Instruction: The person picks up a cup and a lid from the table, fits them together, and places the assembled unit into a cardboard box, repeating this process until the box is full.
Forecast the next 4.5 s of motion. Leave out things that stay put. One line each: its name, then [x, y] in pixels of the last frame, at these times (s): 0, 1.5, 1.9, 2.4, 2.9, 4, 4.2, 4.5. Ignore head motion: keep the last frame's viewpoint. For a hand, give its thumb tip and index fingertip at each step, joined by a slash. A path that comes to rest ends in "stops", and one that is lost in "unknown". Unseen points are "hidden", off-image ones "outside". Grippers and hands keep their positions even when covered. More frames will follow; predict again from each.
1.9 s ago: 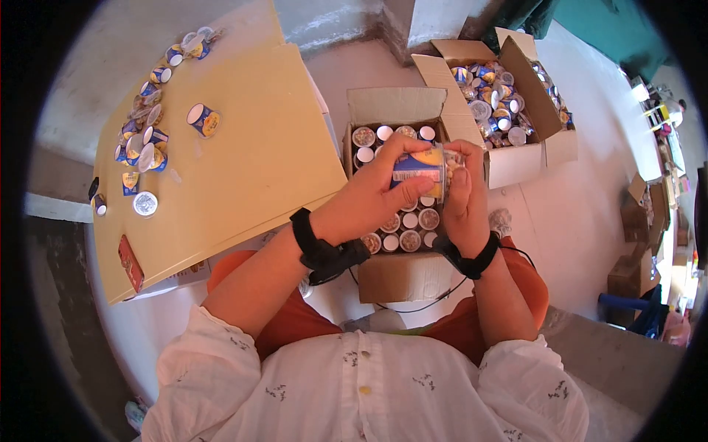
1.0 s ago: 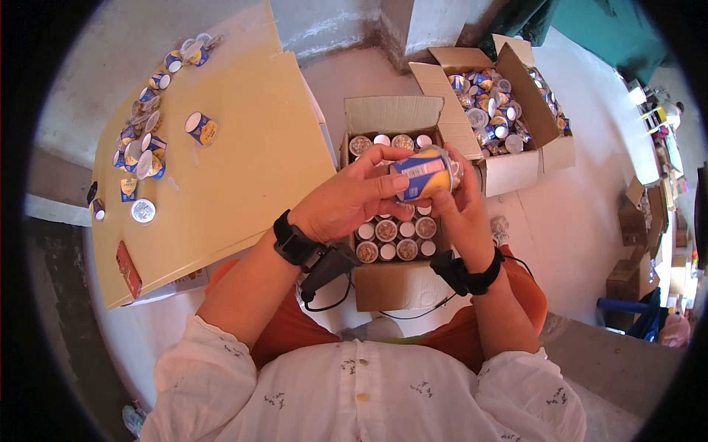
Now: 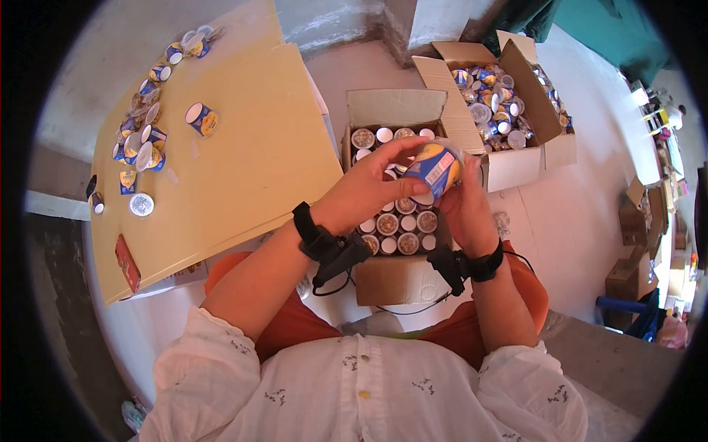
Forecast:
blue cup with clear snack lid: [435, 170] [413, 176] [408, 177] [408, 178] [408, 177] hidden hidden hidden
left hand: [424, 189]/[423, 142] [411, 180]/[413, 182] [409, 181]/[413, 184] [406, 183]/[411, 185] [407, 181]/[413, 187] [114, 108]/[122, 98] [128, 149]/[121, 142] [111, 160]/[114, 167]
right hand: [467, 157]/[437, 147] [409, 181]/[421, 170] [409, 180]/[418, 172] [414, 177]/[419, 172] [421, 177]/[422, 177] [246, 114]/[248, 96] [197, 129]/[202, 112] [174, 127]/[184, 107]

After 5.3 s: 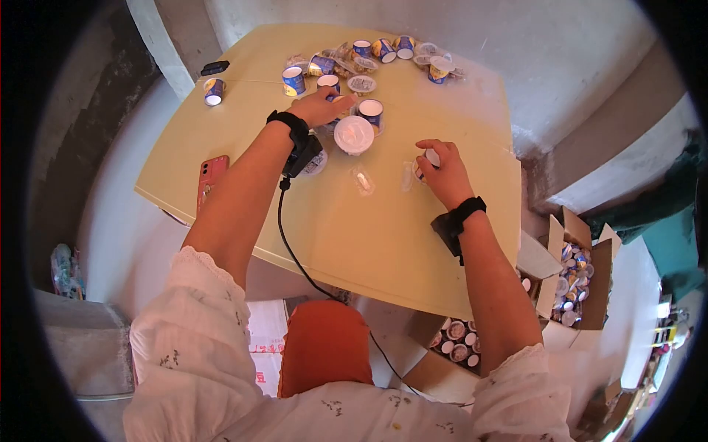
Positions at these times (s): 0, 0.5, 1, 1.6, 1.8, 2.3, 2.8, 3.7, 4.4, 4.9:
blue and yellow cup: [427, 164] [451, 217] [462, 227] [459, 230] [465, 227] stops
blue and yellow cup: [354, 136] [399, 201] [425, 226] stops
blue and yellow cup: [370, 113] [415, 128] [427, 150] stops
blue and yellow cup: [337, 115] [427, 163] [464, 179] stops
clear snack-filled lid: hidden hidden [448, 163] [448, 163] [448, 163] [448, 163] [448, 163] [452, 163] [499, 176] [507, 232]
clear snack-filled lid: [362, 84] [362, 84] [362, 84] hidden hidden hidden [386, 88] [418, 129] stops
clear snack-filled lid: hidden hidden hidden hidden hidden hidden [348, 71] hidden [389, 134] [393, 155]
left hand: [355, 101]/[333, 96] [443, 166]/[418, 146] [406, 116]/[397, 124] [380, 93]/[363, 73] [394, 94]/[377, 66] [387, 79]/[371, 54] [397, 112]/[382, 93] [378, 86]/[363, 78] [403, 162]/[389, 147] [426, 232]/[433, 201]
right hand: [420, 160]/[421, 145] [450, 216]/[446, 201] [458, 226]/[459, 210] [459, 214]/[463, 198] [464, 211]/[467, 194] [464, 209]/[466, 190] [473, 173]/[479, 148] [455, 168]/[457, 148] [517, 203]/[526, 173] [521, 275]/[536, 235]

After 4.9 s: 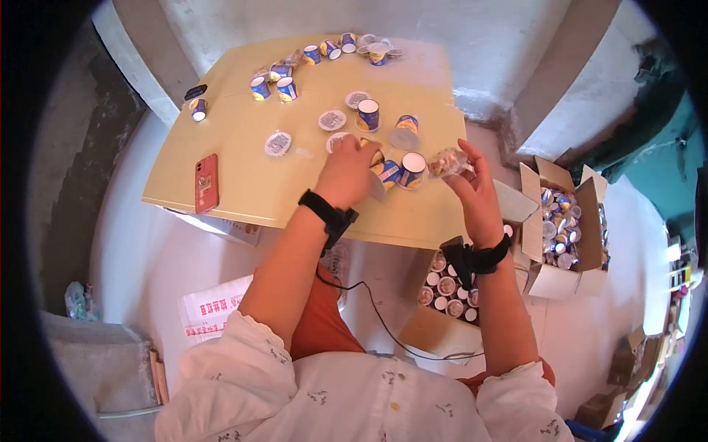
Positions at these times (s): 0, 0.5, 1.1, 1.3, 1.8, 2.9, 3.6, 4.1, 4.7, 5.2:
blue and yellow cup: [383, 177] [382, 180] [402, 192] [401, 192] [401, 192] [401, 192] [401, 192] [399, 197] stops
clear snack-filled lid: [448, 162] [447, 193] [442, 176] [458, 176] [460, 182] [435, 179] [412, 184] [407, 185] [406, 191] [405, 191]
left hand: [366, 168]/[367, 144] [373, 175]/[371, 169] [394, 177]/[390, 187] [384, 169]/[379, 171] [390, 167]/[388, 152] [392, 181]/[385, 191] [389, 182]/[379, 189] [393, 166]/[380, 183] [401, 176]/[389, 186] [401, 179]/[391, 185]
right hand: [448, 179]/[456, 146] [451, 207]/[452, 177] [447, 181]/[440, 163] [462, 182]/[462, 159] [468, 191]/[468, 162] [429, 193]/[445, 170] [406, 203]/[422, 179] [400, 205]/[416, 178] [398, 209]/[414, 184] [398, 210]/[414, 187]

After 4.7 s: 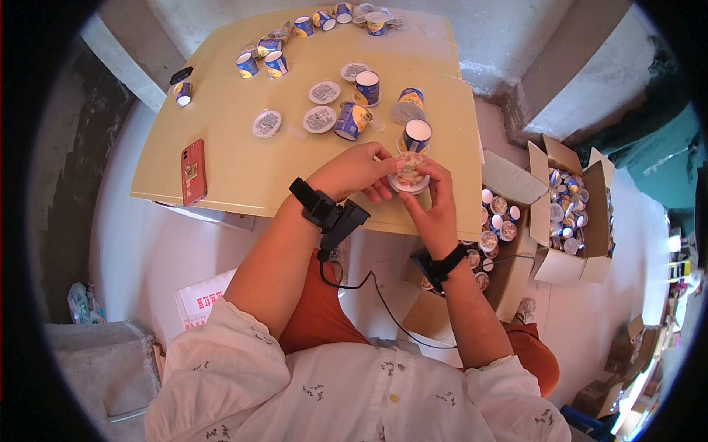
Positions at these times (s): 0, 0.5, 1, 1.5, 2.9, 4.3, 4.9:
blue and yellow cup: [406, 183] [408, 185] [408, 184] [401, 182] [535, 270] [551, 237] [542, 246]
clear snack-filled lid: [409, 171] [409, 172] [409, 173] [408, 171] [552, 278] [564, 248] [545, 256]
left hand: [406, 159]/[392, 168] [405, 162]/[394, 167] [402, 162]/[397, 171] [396, 193]/[391, 167] [535, 293]/[543, 260] [568, 236]/[560, 223] [555, 260]/[548, 234]
right hand: [402, 195]/[420, 168] [402, 196]/[420, 170] [406, 195]/[421, 171] [412, 189]/[424, 167] [557, 275]/[552, 259] [564, 260]/[560, 240] [553, 266]/[552, 250]

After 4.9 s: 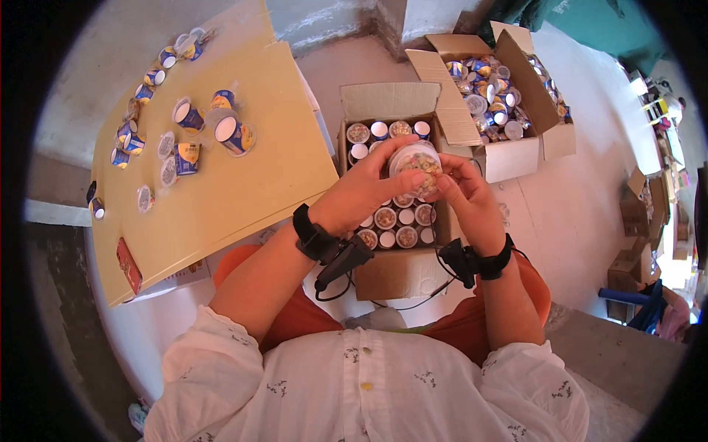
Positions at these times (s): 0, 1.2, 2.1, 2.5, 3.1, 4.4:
blue and yellow cup: [409, 162] [414, 168] [453, 163] [430, 173] [429, 180] [428, 172]
clear snack-filled lid: [420, 172] [401, 157] [444, 168] [424, 180] [423, 185] hidden
left hand: [423, 174]/[416, 142] [414, 177]/[406, 145] [384, 173]/[386, 159] [370, 168]/[374, 158] [365, 128]/[376, 127] [369, 132]/[378, 133]
right hand: [440, 178]/[434, 159] [427, 185]/[428, 148] [462, 167]/[454, 162] [434, 172]/[434, 173] [432, 177]/[435, 183] [434, 174]/[428, 180]

